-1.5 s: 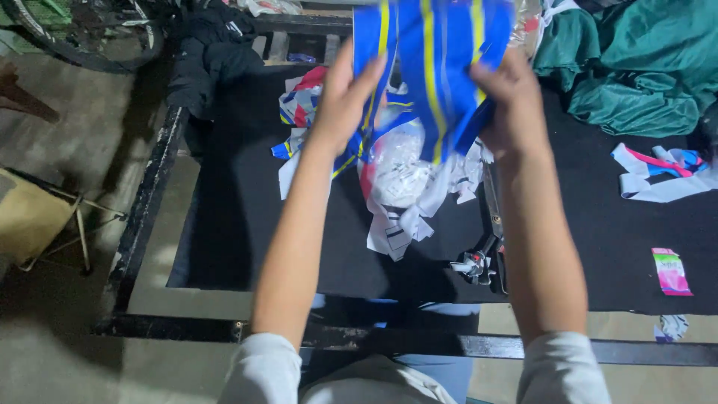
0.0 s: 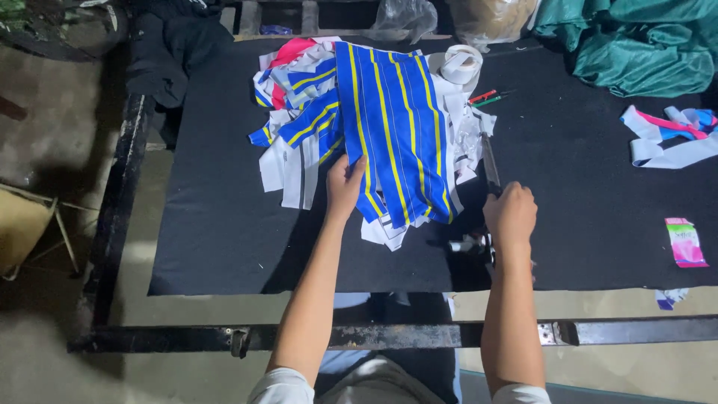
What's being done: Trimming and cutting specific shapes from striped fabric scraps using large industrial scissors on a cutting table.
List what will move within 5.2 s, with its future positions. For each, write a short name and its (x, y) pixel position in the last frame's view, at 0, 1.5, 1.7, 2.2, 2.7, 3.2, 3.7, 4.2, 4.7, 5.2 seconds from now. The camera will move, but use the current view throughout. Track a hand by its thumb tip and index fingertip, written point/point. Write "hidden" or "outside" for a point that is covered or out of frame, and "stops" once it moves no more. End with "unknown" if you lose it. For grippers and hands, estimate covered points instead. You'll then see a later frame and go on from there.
large scissors with wrapped handles: (494, 189) (490, 178) (486, 178) (484, 178) (481, 162) (406, 248) (397, 251) (389, 236) (386, 203) (387, 208)
left hand: (366, 154)/(366, 160) (363, 149)/(367, 163) (365, 150)/(368, 157) (363, 158)/(364, 155) (355, 151)/(360, 155) (356, 152)/(357, 147) (355, 151)/(356, 145) (358, 153)/(351, 144) (367, 157)/(375, 157) (368, 156)/(372, 150)
right hand: (493, 197)/(507, 196) (480, 211)/(499, 201) (480, 206)/(496, 195) (485, 173)/(477, 186) (458, 184)/(451, 174) (413, 296)/(394, 270) (406, 297)/(385, 275) (392, 272)/(391, 276) (391, 244)/(380, 234) (390, 237)/(384, 227)

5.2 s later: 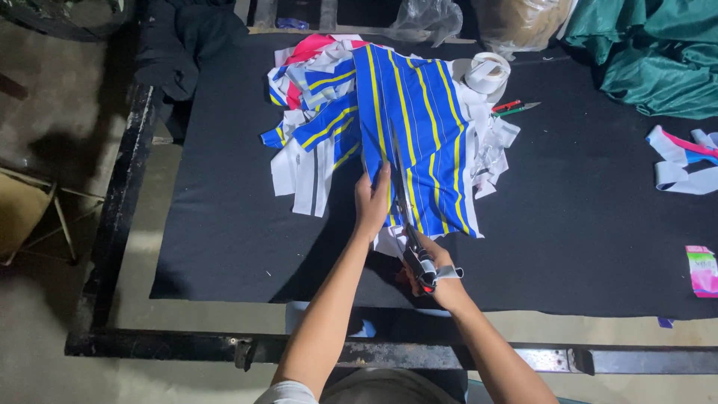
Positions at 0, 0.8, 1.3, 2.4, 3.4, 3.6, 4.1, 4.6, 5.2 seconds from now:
left hand: (391, 168)/(394, 161) (392, 171)/(398, 166) (393, 170)/(399, 168) (387, 172)/(394, 165) (389, 173)/(395, 166) (390, 172)/(397, 167) (391, 172)/(398, 167) (392, 171)/(395, 168) (391, 169)/(400, 179)
right hand: (408, 253)/(400, 240) (399, 256)/(401, 245) (400, 256)/(397, 243) (404, 252)/(398, 239) (402, 254)/(398, 239) (403, 253)/(398, 240) (403, 255)/(398, 243) (413, 280)/(401, 260) (409, 267)/(405, 251)

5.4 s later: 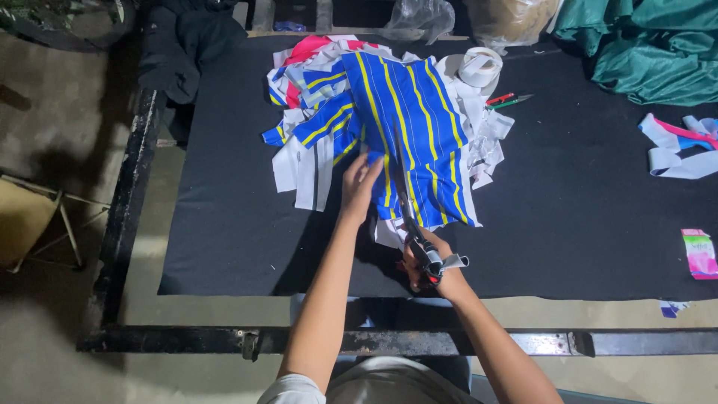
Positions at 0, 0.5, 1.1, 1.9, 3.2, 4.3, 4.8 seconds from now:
left hand: (384, 158)/(383, 153) (370, 148)/(373, 154) (376, 149)/(370, 143) (386, 157)/(381, 154) (386, 160)/(386, 158) stops
right hand: (413, 259)/(406, 250) (404, 249)/(403, 249) (400, 249)/(392, 241) (399, 247)/(393, 238) (404, 251)/(397, 234) (404, 246)/(397, 236) (405, 245)/(397, 234)

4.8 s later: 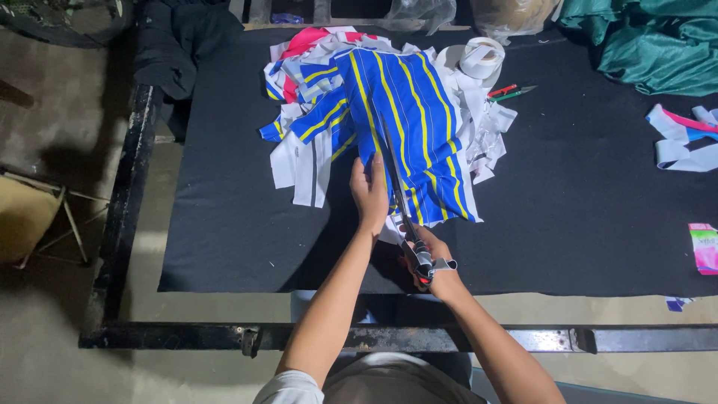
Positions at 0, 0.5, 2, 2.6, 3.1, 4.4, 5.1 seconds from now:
blue fabric piece with yellow stripes: (406, 135) (406, 134) (400, 136) (396, 132) (407, 148) (481, 62) (384, 124)
large scissors with wrapped handles: (405, 218) (405, 218) (539, 216) (546, 225) stops
left hand: (384, 157)/(383, 155) (384, 158)/(384, 157) (382, 169)/(370, 159) (384, 178)/(387, 173) (434, 217)/(441, 206) (352, 1)/outside (374, 170)/(361, 170)
right hand: (405, 242)/(396, 230) (404, 241)/(398, 230) (515, 253)/(545, 235) (448, 229)/(464, 200) (440, 235)/(447, 208) (629, 21)/outside (430, 202)/(429, 174)

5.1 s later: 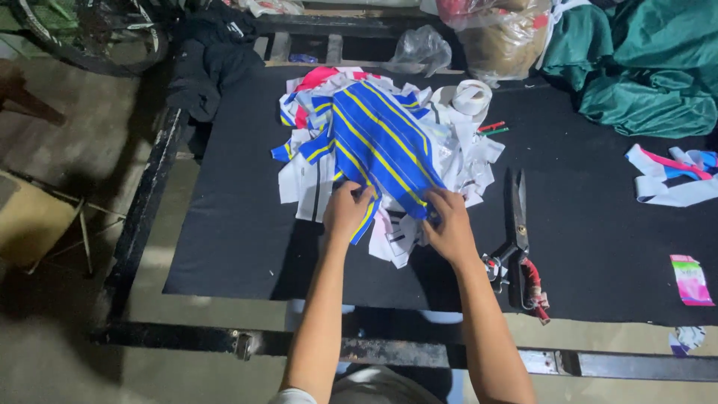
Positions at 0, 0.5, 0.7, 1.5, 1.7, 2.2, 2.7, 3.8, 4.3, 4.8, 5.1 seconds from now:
blue fabric piece with yellow stripes: (384, 148) (388, 151) (387, 156) (463, 25) (425, 97) (394, 153) (392, 168) (389, 217) (406, 213) (419, 176) (417, 173)
left hand: (373, 189)/(361, 189) (373, 191)/(368, 191) (374, 192)/(367, 191) (399, 24)/outside (398, 120)/(381, 80) (371, 177)/(366, 163) (369, 176)/(354, 166) (375, 208)/(361, 204) (387, 188)/(380, 144) (386, 159)/(364, 142) (388, 180)/(374, 166)
right hand: (424, 220)/(423, 194) (426, 211)/(414, 209) (432, 212)/(436, 193) (531, 38)/(547, 6) (463, 141)/(475, 122) (433, 205)/(435, 186) (401, 213)/(409, 195) (423, 221)/(429, 220) (450, 190)/(464, 180) (449, 157)/(476, 134) (437, 201)/(444, 181)

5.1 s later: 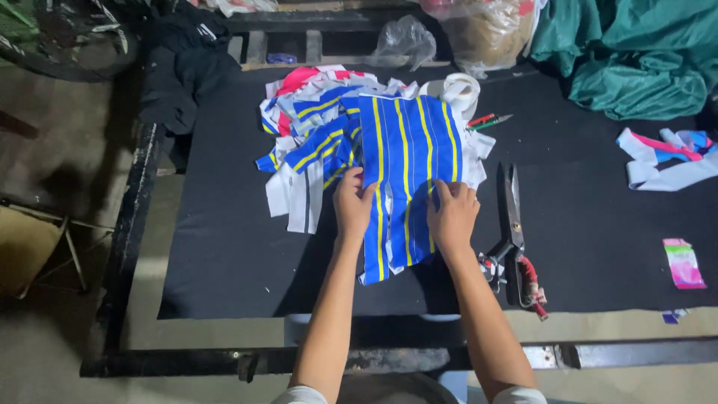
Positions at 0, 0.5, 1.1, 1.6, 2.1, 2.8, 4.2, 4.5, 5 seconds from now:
blue fabric piece with yellow stripes: (408, 177) (405, 187) (403, 191) (404, 191) (400, 192) stops
large scissors with wrapped handles: (516, 235) (514, 225) (510, 245) (486, 273) (435, 302) (419, 301) (401, 263) (401, 259) (399, 265)
left hand: (379, 187)/(364, 172) (378, 205)/(360, 200) (383, 206)/(379, 197) (374, 196)/(372, 196) (366, 193)/(362, 187) (362, 193)/(359, 186) (368, 188)/(355, 184) (369, 183)/(362, 179) (367, 184)/(353, 186)
right hand: (431, 204)/(436, 183) (474, 240)/(486, 225) (502, 274)/(514, 256) (474, 299)/(470, 291) (449, 346)/(427, 320) (429, 340)/(408, 317) (408, 303)/(406, 303) (398, 302)/(394, 293) (396, 297)/(394, 291)

